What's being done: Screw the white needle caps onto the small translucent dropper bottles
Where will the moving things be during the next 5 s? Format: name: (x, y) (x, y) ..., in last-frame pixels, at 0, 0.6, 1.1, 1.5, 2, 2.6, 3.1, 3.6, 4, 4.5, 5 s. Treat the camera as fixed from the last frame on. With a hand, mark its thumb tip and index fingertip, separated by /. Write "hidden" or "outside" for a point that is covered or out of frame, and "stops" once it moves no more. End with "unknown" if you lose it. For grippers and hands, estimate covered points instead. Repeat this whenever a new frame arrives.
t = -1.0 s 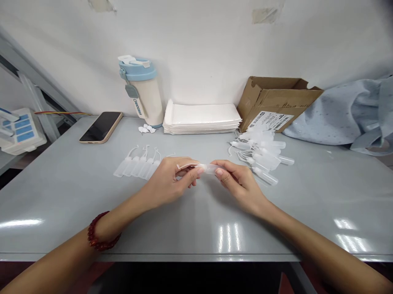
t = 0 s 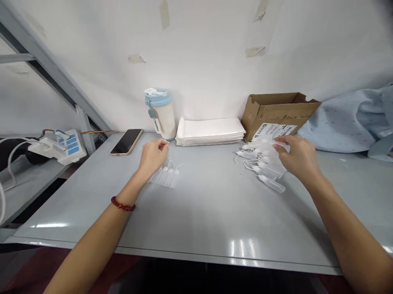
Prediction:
small translucent dropper bottle: (173, 180) (173, 180) (173, 180) (173, 178) (202, 170) (216, 174) (216, 178) (216, 180) (218, 182) (217, 181) (216, 179)
white needle cap: hidden (158, 144) (157, 148) (158, 149) (184, 152) (206, 169) (209, 173) (208, 176) stops
left hand: (168, 147)/(170, 147) (157, 147)/(159, 142) (158, 149)/(156, 146) (161, 149)/(158, 147) (186, 151)/(185, 153) (206, 168)/(206, 168) (211, 172)/(211, 174) (211, 176)/(211, 179) (209, 181)/(215, 179) (210, 175)/(208, 175) (210, 176)/(210, 177)
right hand: (277, 145)/(274, 141) (275, 146)/(272, 140) (192, 180)/(194, 169) (168, 193)/(177, 170) (196, 179)/(201, 163) (216, 168)/(211, 175) (213, 181)/(209, 178) (213, 182)/(209, 178) (208, 186)/(212, 179) (211, 184)/(209, 178) (211, 179)/(210, 180)

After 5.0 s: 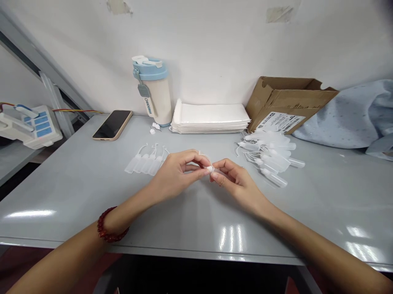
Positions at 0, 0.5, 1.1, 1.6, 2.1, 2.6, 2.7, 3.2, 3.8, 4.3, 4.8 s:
small translucent dropper bottle: (217, 172) (217, 173) (217, 174) (222, 182) (219, 167) (217, 167) (218, 169) (282, 122) (278, 131) hidden hidden
white needle cap: (210, 169) (208, 171) (208, 172) (211, 179) (207, 166) (208, 166) (209, 167) (269, 120) hidden hidden hidden
left hand: (212, 169)/(212, 170) (211, 173)/(213, 176) (212, 172)/(205, 183) (213, 183)/(212, 185) (209, 166)/(208, 174) (209, 169)/(208, 175) (209, 170)/(209, 175) (197, 152)/(198, 147) (144, 123)/(147, 123) (153, 133)/(155, 129) (158, 134)/(157, 136)
right hand: (212, 173)/(209, 173) (213, 175)/(211, 166) (212, 178)/(212, 168) (215, 170)/(213, 169) (218, 170)/(214, 164) (218, 166)/(213, 176) (218, 165)/(220, 180) (277, 126)/(275, 121) (302, 121)/(295, 119) (290, 125)/(280, 127) (176, 178)/(178, 163)

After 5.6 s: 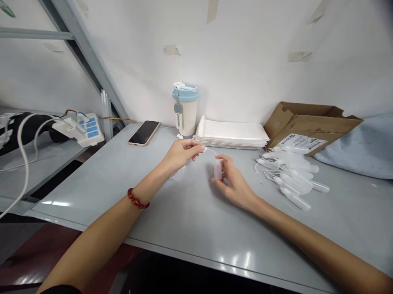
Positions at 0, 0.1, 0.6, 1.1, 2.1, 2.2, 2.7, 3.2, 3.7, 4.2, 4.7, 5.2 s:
small translucent dropper bottle: (217, 170) (235, 174) (244, 185) (242, 191) (245, 197) (246, 198) (244, 183) (243, 187) (242, 183) (243, 187) (270, 160) (302, 160)
white needle cap: (203, 149) (212, 155) (235, 177) (238, 184) (238, 189) (239, 190) (231, 178) (233, 181) (231, 178) (233, 183) (256, 158) hidden
left hand: (206, 148)/(205, 151) (213, 155)/(211, 158) (238, 176)/(235, 178) (239, 184)/(237, 184) (242, 191)/(240, 188) (243, 192)/(241, 190) (235, 178)/(231, 182) (237, 183)/(232, 183) (234, 178)/(233, 182) (235, 185)/(235, 188) (227, 172)/(226, 167) (220, 163)/(219, 160)
right hand: (214, 180)/(214, 159) (231, 183)/(231, 163) (243, 192)/(239, 178) (239, 196)/(237, 182) (241, 206)/(242, 186) (240, 206)/(241, 186) (240, 189)/(244, 177) (244, 179)/(244, 194) (243, 187)/(236, 178) (244, 181)/(247, 196) (271, 162)/(266, 162) (313, 166)/(314, 168)

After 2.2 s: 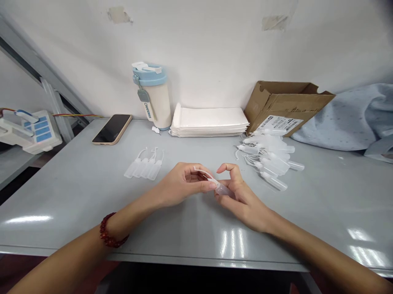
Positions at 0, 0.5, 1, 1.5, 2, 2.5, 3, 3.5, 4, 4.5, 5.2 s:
small translucent dropper bottle: (223, 189) (221, 174) (219, 178) (219, 174) (220, 179) (247, 146) (279, 142) hidden hidden hidden hidden
white needle cap: (214, 183) (207, 170) (208, 174) (206, 171) (208, 176) (233, 145) hidden hidden hidden hidden hidden
left hand: (217, 185)/(217, 183) (209, 171)/(207, 175) (212, 176)/(208, 176) (209, 171)/(210, 174) (210, 178)/(212, 181) (202, 165)/(203, 159) (194, 156)/(195, 152) (166, 134)/(168, 133) (153, 134)/(160, 130) (156, 140)/(157, 140) (164, 130)/(160, 133)
right hand: (217, 199)/(218, 178) (216, 181)/(221, 168) (220, 170)/(221, 186) (219, 178)/(213, 170) (220, 173)/(224, 188) (247, 148)/(243, 149) (289, 147)/(290, 149) (296, 149)/(303, 145) (283, 140)/(284, 145) (239, 159)/(240, 164) (149, 180)/(161, 163)

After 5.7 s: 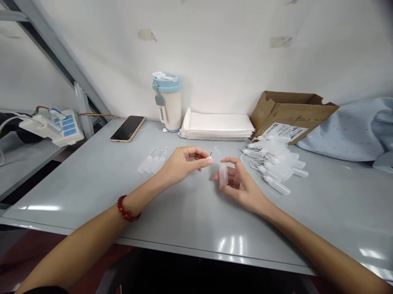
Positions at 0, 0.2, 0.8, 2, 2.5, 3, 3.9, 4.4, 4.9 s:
small translucent dropper bottle: (223, 176) (224, 177) (225, 178) (228, 181) (228, 181) (229, 186) (232, 193) (230, 194) (224, 176)
white needle cap: (209, 159) (214, 161) (218, 171) (221, 175) (222, 177) (222, 180) (224, 188) (224, 190) (215, 173)
left hand: (213, 162)/(209, 161) (216, 163)/(215, 161) (223, 171)/(220, 171) (221, 177)/(226, 174) (224, 176)/(223, 178) (223, 181)/(228, 179) (225, 191)/(220, 197) (225, 193)/(213, 202) (219, 175)/(216, 181)
right hand: (220, 186)/(220, 165) (219, 181)/(217, 168) (221, 182)/(219, 169) (217, 181)/(215, 178) (225, 173)/(225, 179) (226, 171)/(229, 181) (222, 174)/(230, 187) (223, 176)/(230, 189) (223, 178)/(221, 177)

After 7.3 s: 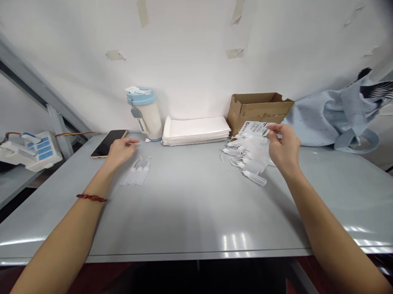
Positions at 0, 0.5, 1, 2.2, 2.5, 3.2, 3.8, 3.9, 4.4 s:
small translucent dropper bottle: (142, 176) (142, 176) (142, 176) (202, 177) (201, 179) (201, 180) stops
white needle cap: (147, 140) (143, 144) (141, 147) (187, 167) (188, 170) (188, 173) (189, 175) stops
left hand: (138, 143)/(139, 142) (146, 146)/(150, 143) (149, 147)/(148, 143) (193, 171)/(193, 167) (195, 173)/(195, 171) (194, 178)/(197, 178) (194, 180)/(198, 177) (195, 179)/(196, 176) (194, 182)/(196, 183)
right hand: (271, 132)/(265, 129) (190, 169)/(185, 165) (133, 187)/(147, 168) (203, 187)/(196, 172) (198, 183)/(195, 173) (198, 183)/(197, 175) (200, 185)/(197, 177) stops

